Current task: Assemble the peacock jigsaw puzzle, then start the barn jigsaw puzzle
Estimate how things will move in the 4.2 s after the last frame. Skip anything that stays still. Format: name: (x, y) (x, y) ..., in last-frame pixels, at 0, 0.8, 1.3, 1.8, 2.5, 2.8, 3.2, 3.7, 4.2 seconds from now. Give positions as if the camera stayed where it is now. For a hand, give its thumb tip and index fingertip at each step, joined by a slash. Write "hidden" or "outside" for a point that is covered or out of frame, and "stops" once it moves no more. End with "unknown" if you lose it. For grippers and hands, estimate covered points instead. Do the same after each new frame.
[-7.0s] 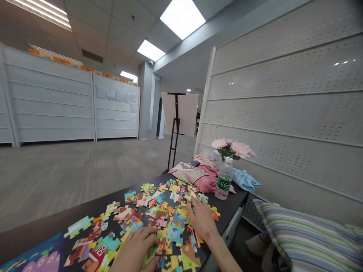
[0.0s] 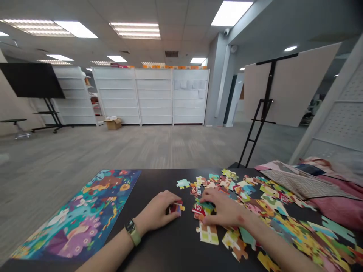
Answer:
purple and red puzzle piece: (177, 209) (178, 218) (175, 226) (171, 240) stops
red barn window puzzle piece: (199, 209) (201, 205) (195, 215) (192, 221) (182, 215) (178, 200) (183, 200) stops
farmer face puzzle piece: (197, 190) (197, 190) (197, 190) (197, 190) (201, 199) (195, 201) (187, 212) stops
left hand: (179, 214)/(184, 202) (183, 214)/(179, 210) (178, 225)/(171, 220) (185, 235)/(194, 219) (178, 219)/(177, 213) (175, 203)/(174, 202) (180, 214)/(187, 211) (181, 213)/(185, 214) (182, 219)/(185, 215)
right hand: (204, 219)/(200, 204) (204, 197)/(197, 194) (199, 208)/(192, 203) (203, 201)/(196, 195) (205, 196)/(202, 188) (199, 200)/(196, 193) (196, 206)/(190, 206) (203, 209)/(202, 208) (207, 220)/(204, 209)

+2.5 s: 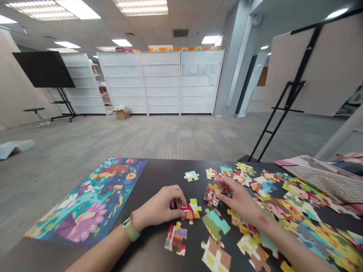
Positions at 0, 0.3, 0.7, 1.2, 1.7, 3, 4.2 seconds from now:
red barn window puzzle piece: (191, 210) (186, 193) (192, 195) (190, 196) (190, 195) (194, 202) (189, 199)
farmer face puzzle piece: (212, 195) (206, 197) (196, 209) (195, 210) (196, 209) (195, 220) (191, 212)
green and teal puzzle piece: (216, 224) (216, 224) (216, 224) (216, 216) (217, 216) (216, 201) (216, 201)
brown and green fence puzzle piece: (216, 256) (216, 256) (216, 256) (216, 256) (216, 256) (216, 256) outside
yellow-green fence puzzle piece: (254, 252) (254, 252) (254, 252) (254, 252) (254, 252) (254, 250) (202, 265)
left hand: (186, 216)/(185, 209) (183, 197)/(181, 196) (189, 210)/(196, 208) (190, 209)/(194, 210) (190, 215)/(193, 211) (189, 215)/(194, 218) (201, 261)/(210, 248)
right hand: (217, 192)/(213, 183) (211, 197)/(206, 188) (206, 202)/(199, 202) (215, 206)/(212, 205) (219, 219)/(216, 206) (255, 252)/(252, 240) outside/(222, 259)

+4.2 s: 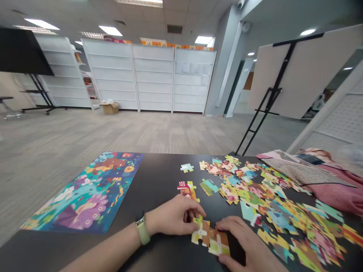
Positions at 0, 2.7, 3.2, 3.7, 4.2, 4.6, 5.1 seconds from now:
yellow-green fence puzzle piece: (201, 232) (202, 240) stops
left hand: (199, 231)/(206, 221) (199, 253)/(208, 235) (206, 261)/(211, 239) (208, 262)/(210, 239) (208, 259)/(211, 238) (203, 257)/(208, 244) (197, 259)/(207, 237)

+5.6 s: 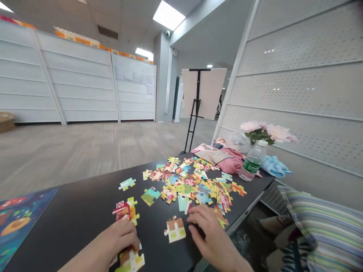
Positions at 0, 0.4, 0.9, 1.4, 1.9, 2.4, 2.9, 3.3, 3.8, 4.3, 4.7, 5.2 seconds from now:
purple and red puzzle piece: hidden hidden (87, 266) (87, 266) (87, 266) (87, 266) (87, 266) (87, 266) (87, 266) (85, 262) (92, 234) (80, 244)
red barn window puzzle piece: (124, 206) (124, 206) (124, 206) (124, 206) (124, 206) (123, 212) (122, 213) (124, 213) (121, 209) stops
farmer face puzzle piece: (128, 217) (128, 217) (128, 217) (128, 217) (128, 217) (125, 231) (123, 233) (124, 231) (121, 226) stops
yellow-green fence puzzle piece: (130, 260) (132, 258) (136, 253) stops
pink and yellow puzzle piece: (169, 194) (169, 194) (169, 194) (169, 194) (167, 195) (158, 206) (149, 217) (140, 221) (139, 217) stops
left hand: outside/(133, 260) outside/(139, 250) (116, 223)/(122, 220) (115, 224)/(123, 224) (120, 227)/(130, 209) (116, 249)/(123, 225) (117, 249)/(121, 225) (118, 247)/(121, 224) (107, 220)/(110, 218) outside/(91, 252) (99, 248)/(93, 229) (86, 259)/(85, 236)
right hand: (194, 229)/(187, 226) (205, 227)/(203, 216) (195, 219)/(198, 206) (182, 190)/(180, 188) (170, 200)/(161, 188) (159, 211)/(152, 208) (153, 219)/(142, 216) (139, 221)/(135, 223) (135, 219)/(131, 221) stops

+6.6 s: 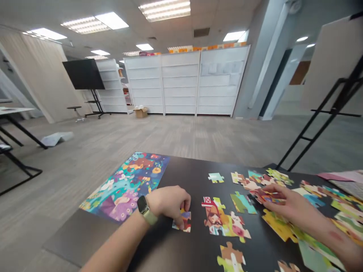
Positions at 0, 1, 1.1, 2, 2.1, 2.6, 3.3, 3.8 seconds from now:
purple and red puzzle piece: (183, 221) (176, 233) (175, 233) stops
red-brown and orange puzzle piece: hidden (198, 227) (196, 231) (185, 230) (185, 231) (186, 229) (194, 231) (195, 226)
left hand: (182, 232)/(185, 215) (177, 230)/(178, 219) (177, 230)/(178, 218) (177, 225)/(177, 216) (177, 224)/(177, 216) (176, 226)/(177, 217) (186, 237)/(181, 213) (194, 244)/(192, 214)

